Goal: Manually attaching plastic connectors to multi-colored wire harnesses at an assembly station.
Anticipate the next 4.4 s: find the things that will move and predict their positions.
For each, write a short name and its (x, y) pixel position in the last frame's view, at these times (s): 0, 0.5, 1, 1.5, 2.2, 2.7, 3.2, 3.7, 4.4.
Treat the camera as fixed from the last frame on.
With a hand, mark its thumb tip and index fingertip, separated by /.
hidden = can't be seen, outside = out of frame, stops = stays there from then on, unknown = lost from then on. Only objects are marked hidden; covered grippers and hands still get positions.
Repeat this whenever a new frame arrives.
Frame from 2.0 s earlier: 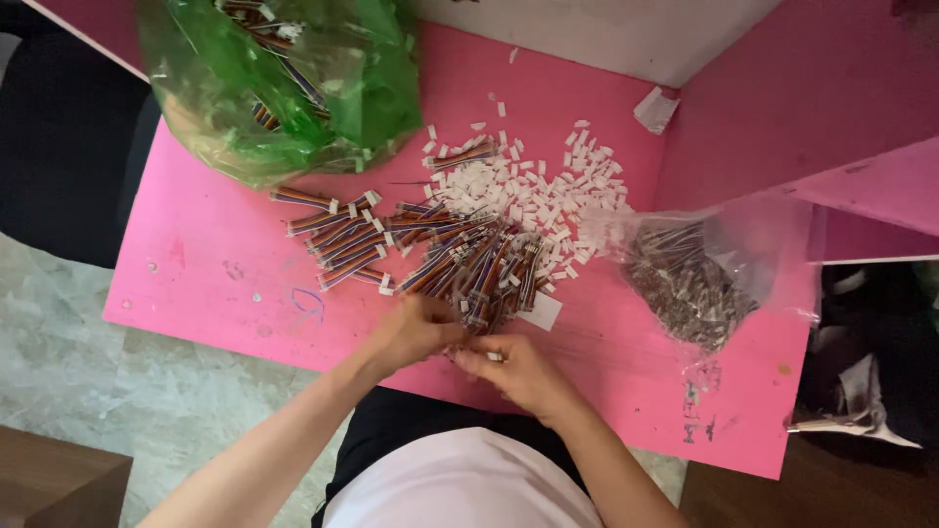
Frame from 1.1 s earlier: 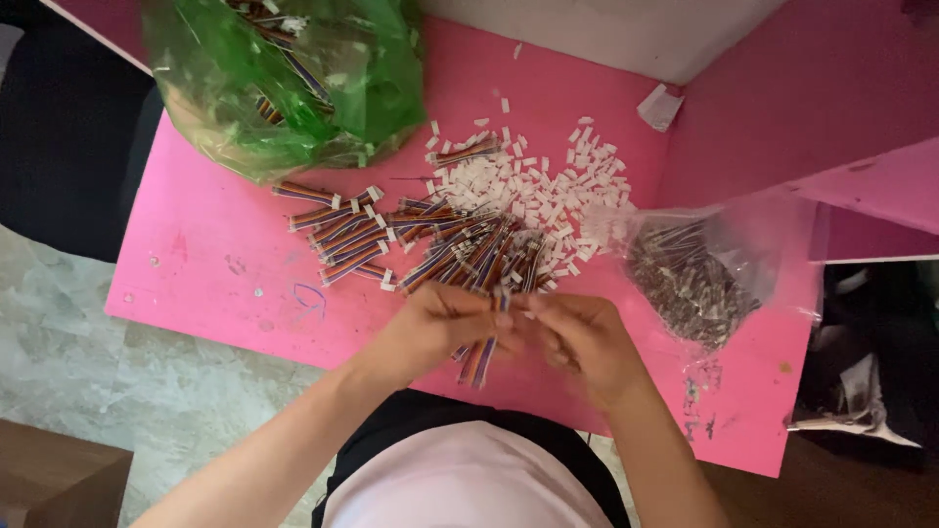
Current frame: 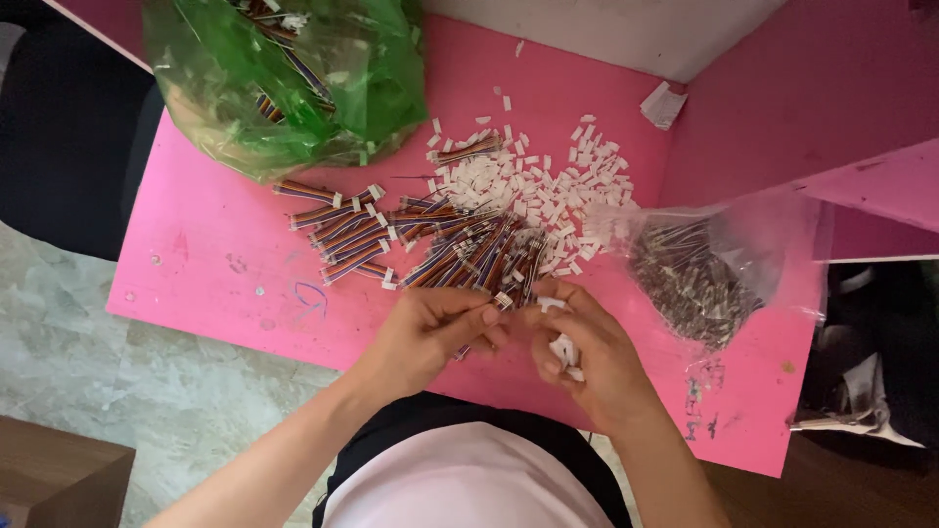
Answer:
multi-colored wire harness: (478, 329) (478, 353) (458, 362) (455, 363) (482, 336) (484, 316) (462, 317) hidden hidden
handful of white plastic connectors: (563, 349) (566, 377) (574, 378) (574, 379) (562, 341) (559, 339) (557, 344) (555, 348) (518, 330)
left hand: (491, 312)/(503, 328) (504, 362)/(514, 375) (496, 351)/(496, 371) (495, 354)/(487, 375) (500, 335)/(488, 350) (492, 331)/(476, 333) (468, 325)/(461, 326) (472, 279)/(461, 253) (476, 261)/(462, 248)
right hand: (552, 316)/(533, 289) (531, 345)/(508, 322) (540, 348)/(518, 336) (537, 347)/(515, 337) (518, 335)/(511, 321) (513, 325)/(508, 313) (504, 326)/(495, 317) (541, 305)/(525, 304) (501, 290)/(487, 287)

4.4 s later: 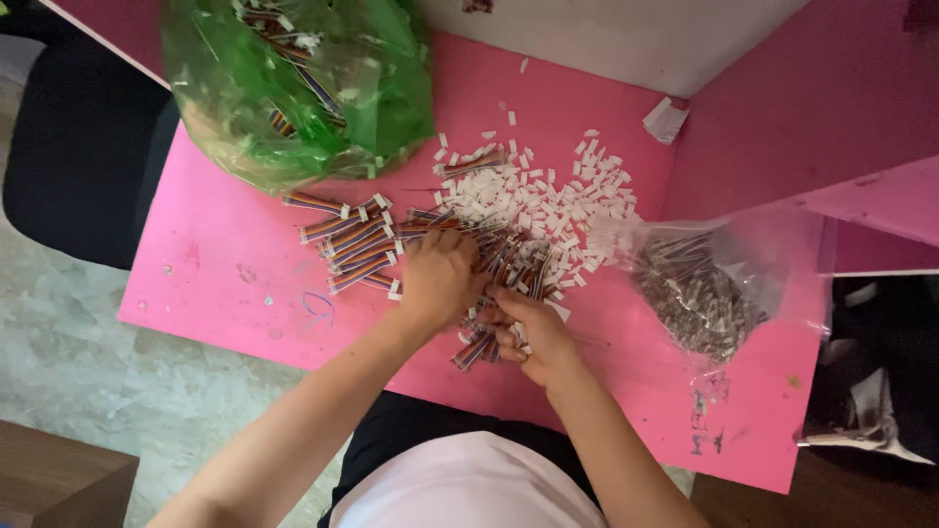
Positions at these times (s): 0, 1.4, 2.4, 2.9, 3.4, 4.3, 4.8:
multi-colored wire harness: (481, 279) (483, 287) (484, 329) (474, 356) (453, 368) (457, 362) (478, 345)
handful of white plastic connectors: (521, 339) hidden (544, 332) (552, 371) (558, 379) (557, 378) (556, 362)
left hand: (480, 270)/(467, 258) (473, 246)/(497, 249) (504, 306)/(519, 322) (503, 353)/(514, 366) (493, 359)/(494, 377) (492, 355)/(487, 378) (494, 350)/(485, 360)
right hand: (504, 299)/(491, 296) (491, 324)/(484, 325) (550, 314)/(527, 289) (533, 341)/(508, 310) (540, 352)/(516, 340) (532, 351)/(515, 341) (527, 348)/(516, 336)

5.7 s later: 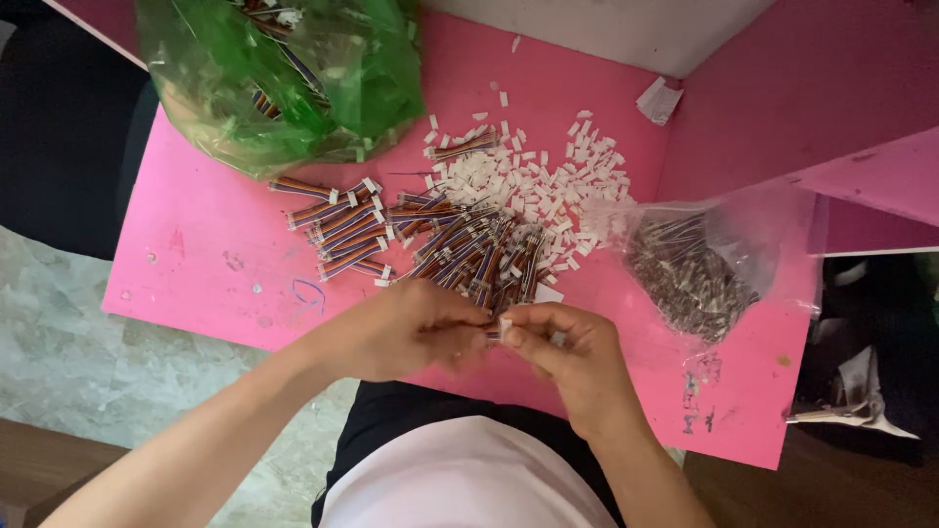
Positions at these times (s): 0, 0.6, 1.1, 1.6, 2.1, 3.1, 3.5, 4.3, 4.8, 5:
multi-colored wire harness: (472, 329) (477, 325) (379, 216) (396, 199) stops
multi-colored wire harness: hidden hidden hidden (497, 308) (489, 295) (472, 347) (484, 357) (462, 351) stops
handful of white plastic connectors: (556, 339) (548, 338) (603, 324) hidden hidden (550, 339) (549, 363) (553, 362) (554, 362) (555, 353)
left hand: (480, 343)/(486, 351) (474, 336)/(472, 335) (406, 230)/(391, 208) (495, 302)/(485, 331) (494, 282)/(514, 285) (497, 334)/(508, 342) (511, 358)/(523, 370) (495, 347)/(498, 363) (498, 346)/(496, 364) (497, 349)/(492, 370)
right hand: (509, 340)/(505, 323) (498, 332)/(496, 319) (592, 272)/(582, 279) (515, 320)/(502, 323) (500, 343)/(493, 344) (545, 313)/(527, 300) (531, 332)/(515, 325) (546, 341)/(525, 322) stops

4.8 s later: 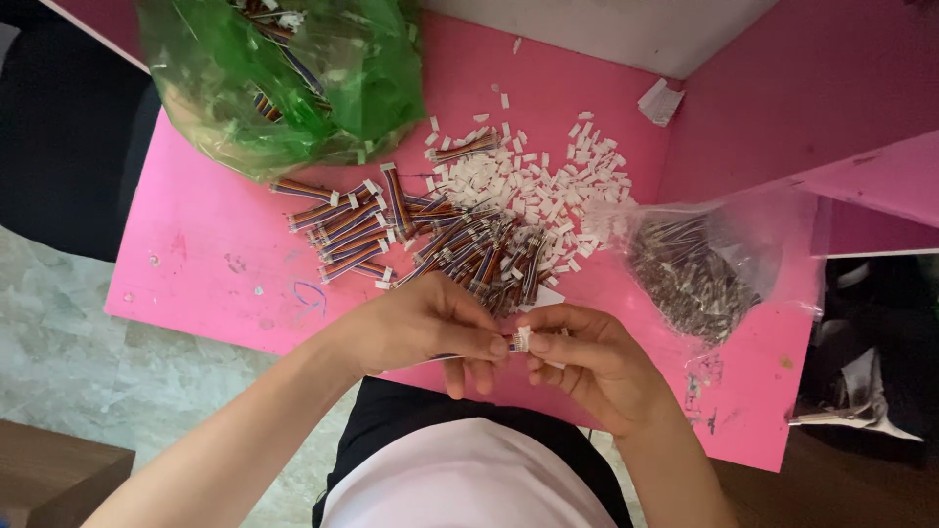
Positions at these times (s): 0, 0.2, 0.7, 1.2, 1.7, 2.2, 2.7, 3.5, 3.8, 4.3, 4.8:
multi-colored wire harness: (462, 352) (462, 354) (467, 343) (487, 324) (481, 327) (478, 315) (332, 212) hidden hidden hidden hidden
multi-colored wire harness: hidden hidden hidden hidden hidden hidden hidden (429, 281) (469, 306) (476, 316) (490, 343)
handful of white plastic connectors: (555, 362) (556, 353) (559, 331) (560, 340) (553, 337) (544, 334) (563, 336) (526, 346) hidden hidden hidden
left hand: (498, 347)/(497, 365) (498, 349)/(493, 370) (498, 339)/(493, 356) (492, 332)/(485, 341) (489, 327)/(483, 338) (479, 326)/(472, 326) (365, 241)/(373, 219) (422, 284)/(406, 287) (478, 288)/(475, 300) (490, 288)/(503, 301) (519, 310)/(527, 333)
right hand: (546, 341)/(526, 324) (547, 343)/(531, 325) (543, 337)/(524, 318) (519, 337)/(516, 320) (511, 337)/(510, 318) (505, 333)/(502, 315) (549, 304)/(536, 294) (508, 314)/(492, 314) (481, 312)/(474, 330) (517, 320)/(497, 315) (531, 293)/(510, 295)

